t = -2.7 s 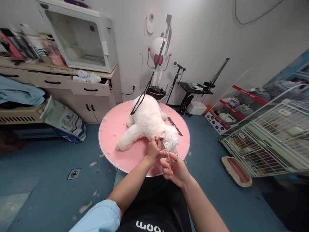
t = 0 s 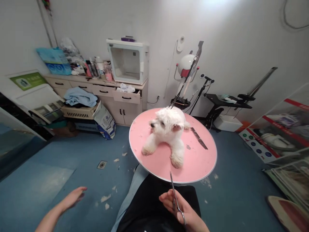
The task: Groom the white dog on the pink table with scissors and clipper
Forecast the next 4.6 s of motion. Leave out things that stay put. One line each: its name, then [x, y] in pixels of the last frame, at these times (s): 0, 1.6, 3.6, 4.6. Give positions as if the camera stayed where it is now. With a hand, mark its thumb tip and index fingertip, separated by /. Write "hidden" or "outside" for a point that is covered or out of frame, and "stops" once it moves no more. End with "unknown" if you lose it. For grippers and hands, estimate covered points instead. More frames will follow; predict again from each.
steel grooming scissors: [175, 200] [185, 176] [172, 148] [178, 158]
left hand: [84, 171]/[90, 177] [179, 112]/[175, 110] [160, 142]/[164, 136] [163, 150]/[166, 141]
right hand: [182, 217]/[168, 193] [179, 167]/[171, 165] [166, 142]/[166, 143] [172, 151]/[173, 157]

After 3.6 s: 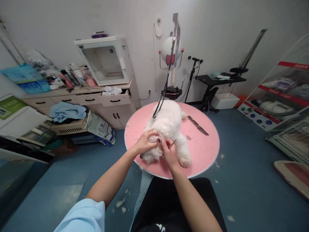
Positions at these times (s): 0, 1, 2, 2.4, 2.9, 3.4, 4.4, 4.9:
steel grooming scissors: [170, 147] [178, 156] [170, 169] [168, 166] [170, 166] [168, 169] [173, 166] [172, 166]
left hand: [156, 143]/[159, 136] [161, 150]/[163, 140] [160, 154]/[163, 146] stops
right hand: [162, 142]/[163, 143] [171, 150]/[173, 156] [166, 161]/[164, 166] [164, 171]/[162, 165] [169, 166]/[165, 168] [164, 176]/[162, 168] [171, 166]/[167, 168] [167, 164]/[166, 164]

